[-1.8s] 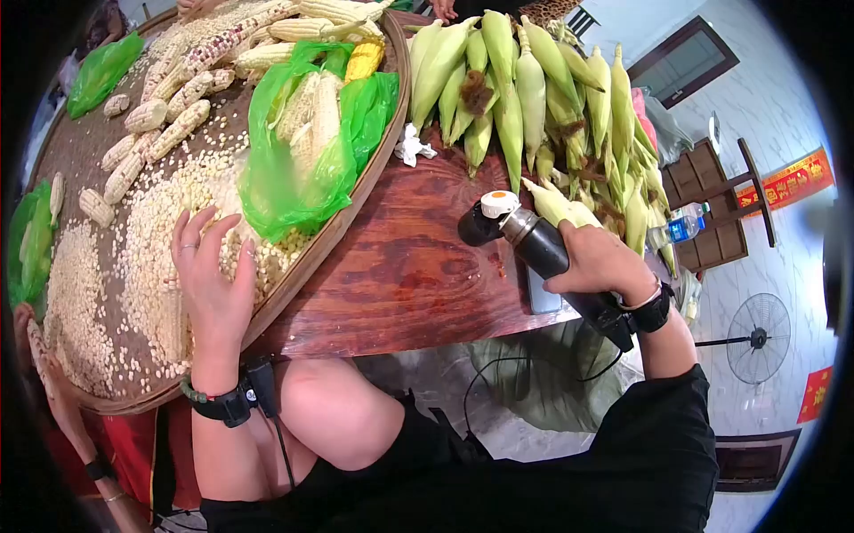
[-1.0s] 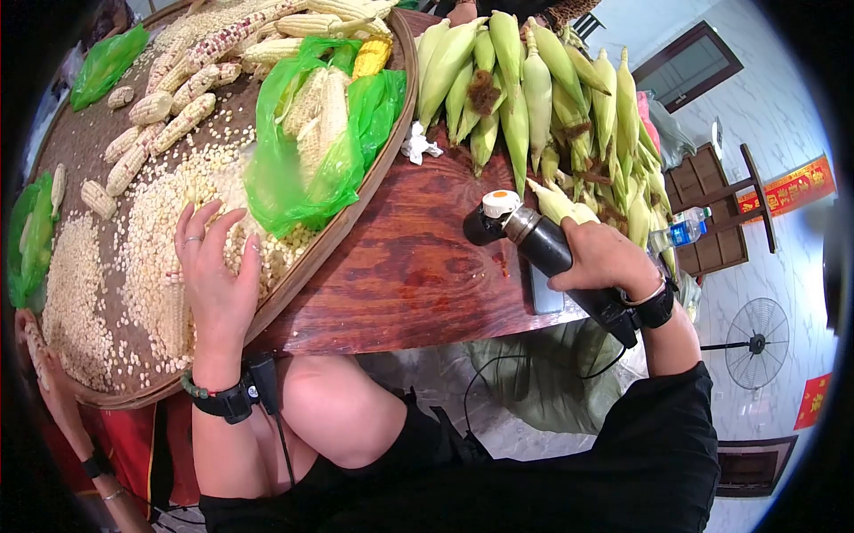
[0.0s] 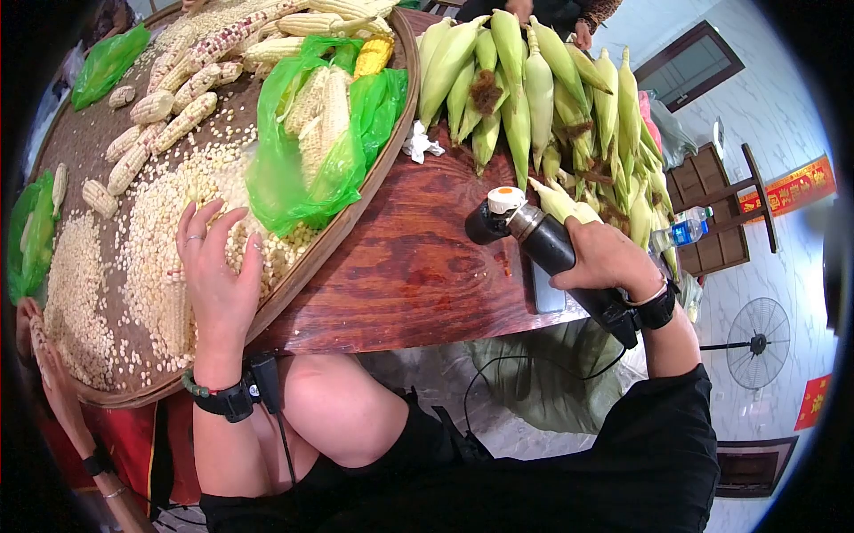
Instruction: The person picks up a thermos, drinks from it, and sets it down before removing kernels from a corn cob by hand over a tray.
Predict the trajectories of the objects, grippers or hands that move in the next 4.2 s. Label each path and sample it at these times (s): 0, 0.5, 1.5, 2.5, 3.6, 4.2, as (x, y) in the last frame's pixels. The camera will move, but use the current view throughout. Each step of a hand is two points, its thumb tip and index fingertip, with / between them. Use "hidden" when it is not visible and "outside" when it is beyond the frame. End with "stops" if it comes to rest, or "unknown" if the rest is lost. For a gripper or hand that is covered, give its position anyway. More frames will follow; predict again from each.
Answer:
black thermos with white lid: (556, 253) (556, 255) (554, 274) (464, 261) (485, 259) (622, 272)

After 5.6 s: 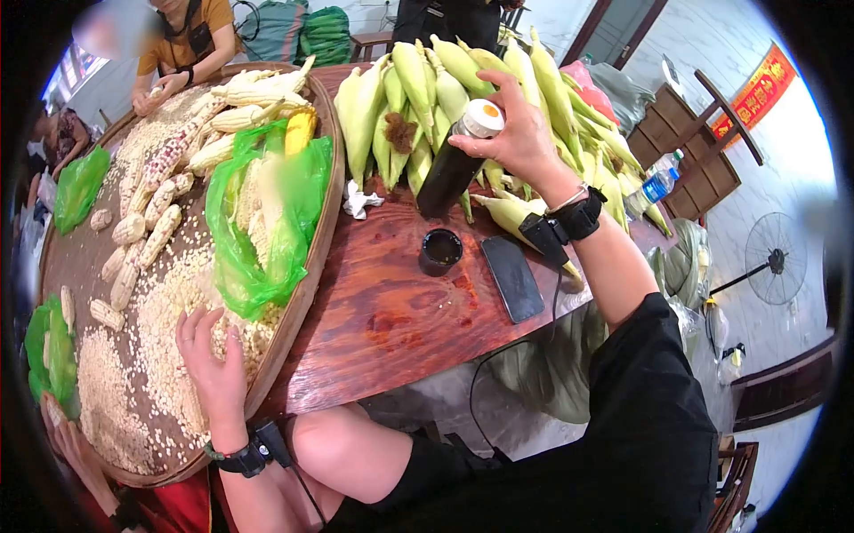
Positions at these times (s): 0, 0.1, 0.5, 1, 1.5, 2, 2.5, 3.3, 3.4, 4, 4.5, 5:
partly shelled white corn cob with stalk: (189, 403) (189, 403) (189, 403) (189, 403) (189, 403) (176, 361) (140, 311) (151, 256) (149, 264) (153, 275) stops
left hand: (227, 334)/(216, 314) (227, 334)/(216, 315) (228, 334)/(216, 315) (230, 334)/(218, 314) (202, 354)/(181, 336) (195, 393)/(169, 393) (158, 346)/(140, 341) (143, 279)/(162, 272) (147, 283)/(164, 276) (149, 296)/(165, 287) stops
right hand: (458, 141)/(485, 76) (458, 141)/(482, 77) (454, 139)/(468, 76) (463, 133)/(483, 79) (258, 304)/(248, 279) (182, 333)/(180, 315) (161, 275)/(167, 258) (144, 212)/(138, 219) (138, 222)/(136, 227) (142, 233)/(140, 244) stops

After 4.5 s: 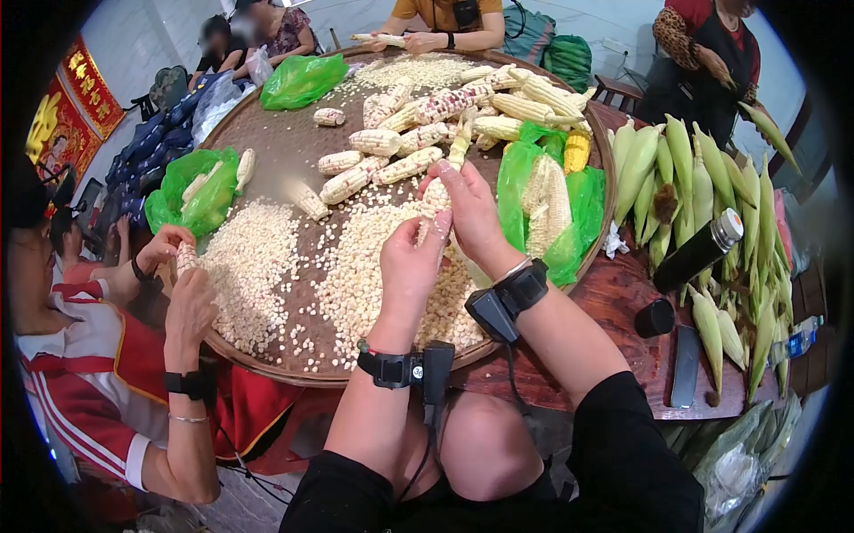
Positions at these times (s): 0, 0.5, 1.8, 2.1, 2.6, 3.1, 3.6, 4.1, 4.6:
partly shelled white corn cob with stalk: (438, 200) (442, 201) (443, 214) (448, 215) (455, 215) (448, 219) (451, 217) (443, 221) (439, 223)
left hand: (437, 216)/(440, 225) (436, 218)/(444, 222) (406, 211)/(430, 214) (408, 210)/(430, 217) (438, 220)/(454, 227) (415, 217)/(448, 222) (434, 219)/(453, 230) (421, 226)/(442, 226) (421, 230)/(442, 227)
right hand: (444, 165)/(434, 172) (450, 162)/(437, 168) (452, 162)/(437, 171) (458, 170)/(444, 171) (468, 162)/(456, 170) (462, 166)/(449, 175) (464, 169)/(454, 176) (449, 178)/(442, 184) (446, 181)/(440, 185)

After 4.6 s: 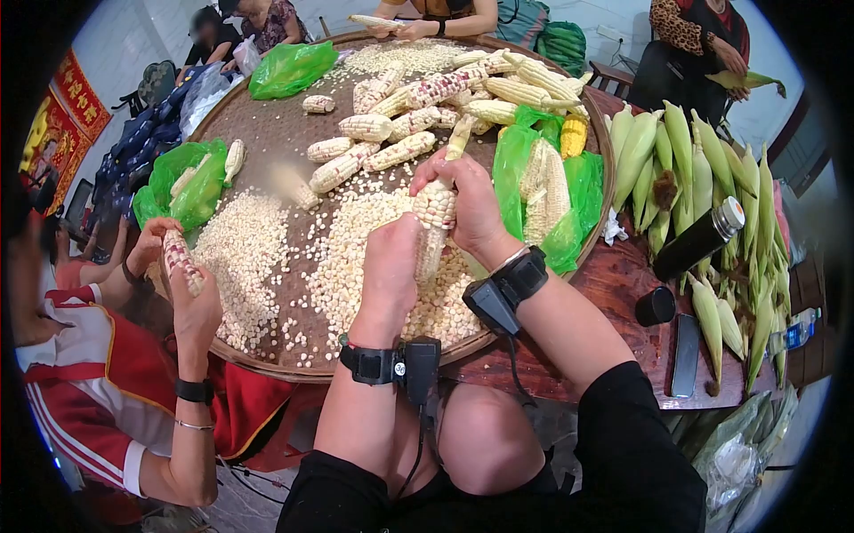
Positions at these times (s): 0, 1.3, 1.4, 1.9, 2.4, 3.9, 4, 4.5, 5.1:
partly shelled white corn cob with stalk: (434, 209) (441, 207) (438, 208) (436, 210) (440, 203) (437, 193) (439, 191) (451, 198) (454, 202)
left hand: (414, 217)/(436, 214) (422, 214)/(428, 209) (418, 216)/(427, 209) (415, 225)/(422, 213) (443, 215)/(419, 201) (431, 204)/(439, 209) (433, 204)/(440, 209) (447, 218)/(446, 212) (439, 207)/(450, 217)
right hand: (440, 165)/(434, 169) (450, 161)/(445, 169) (447, 164)/(441, 172) (446, 166)/(440, 172) (454, 160)/(447, 169) (451, 147)/(436, 150) (452, 146)/(437, 149) (471, 157)/(458, 156) (471, 160)/(457, 161)

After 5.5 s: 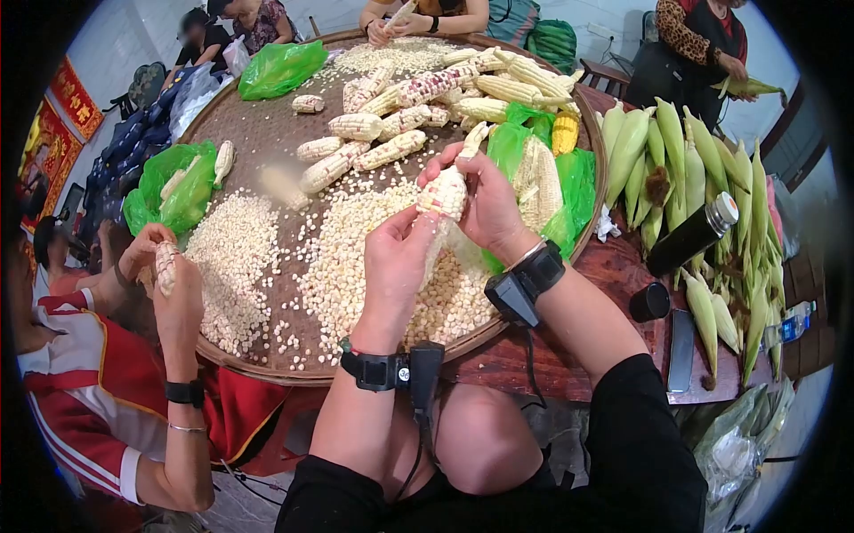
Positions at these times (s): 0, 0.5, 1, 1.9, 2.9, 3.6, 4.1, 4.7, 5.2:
partly shelled white corn cob with stalk: (443, 200) (438, 196) (465, 211) (347, 147) (331, 179) (355, 170) stops
left hand: (428, 212)/(434, 209) (418, 203)/(429, 204) (456, 224)/(443, 211) (332, 182)/(333, 149) (305, 196)/(325, 180) (339, 191)/(345, 176) (319, 185)/(358, 183) (339, 186)/(366, 190) (321, 186)/(360, 187)
right hand: (463, 158)/(447, 159) (459, 158)/(441, 158) (486, 188)/(471, 185) (353, 96)/(349, 98) (334, 120)/(319, 135) (361, 113)/(345, 124) (374, 112)/(358, 120) stops

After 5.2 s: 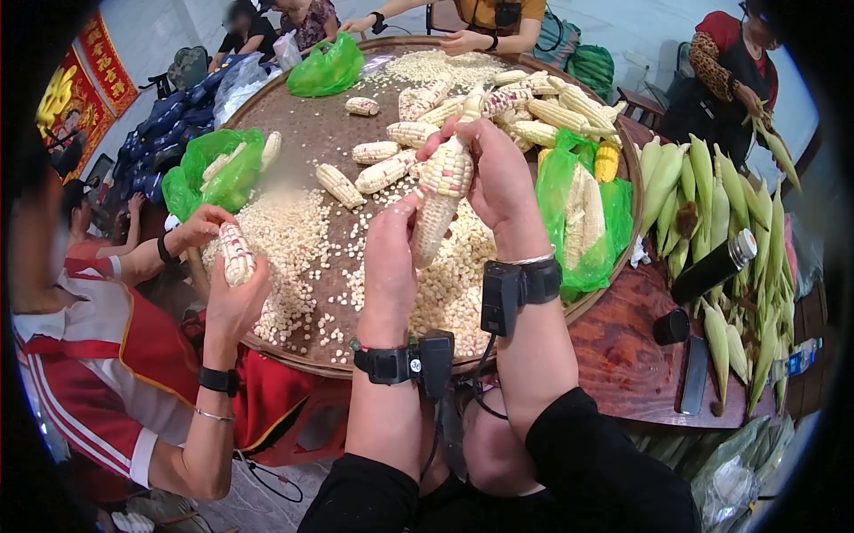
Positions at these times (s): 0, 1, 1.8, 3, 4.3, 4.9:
left hand: (407, 187)/(439, 193) (414, 187)/(439, 192) (423, 199)/(438, 199) (401, 193)/(414, 186) (426, 189)/(451, 205) (416, 200)/(442, 202)

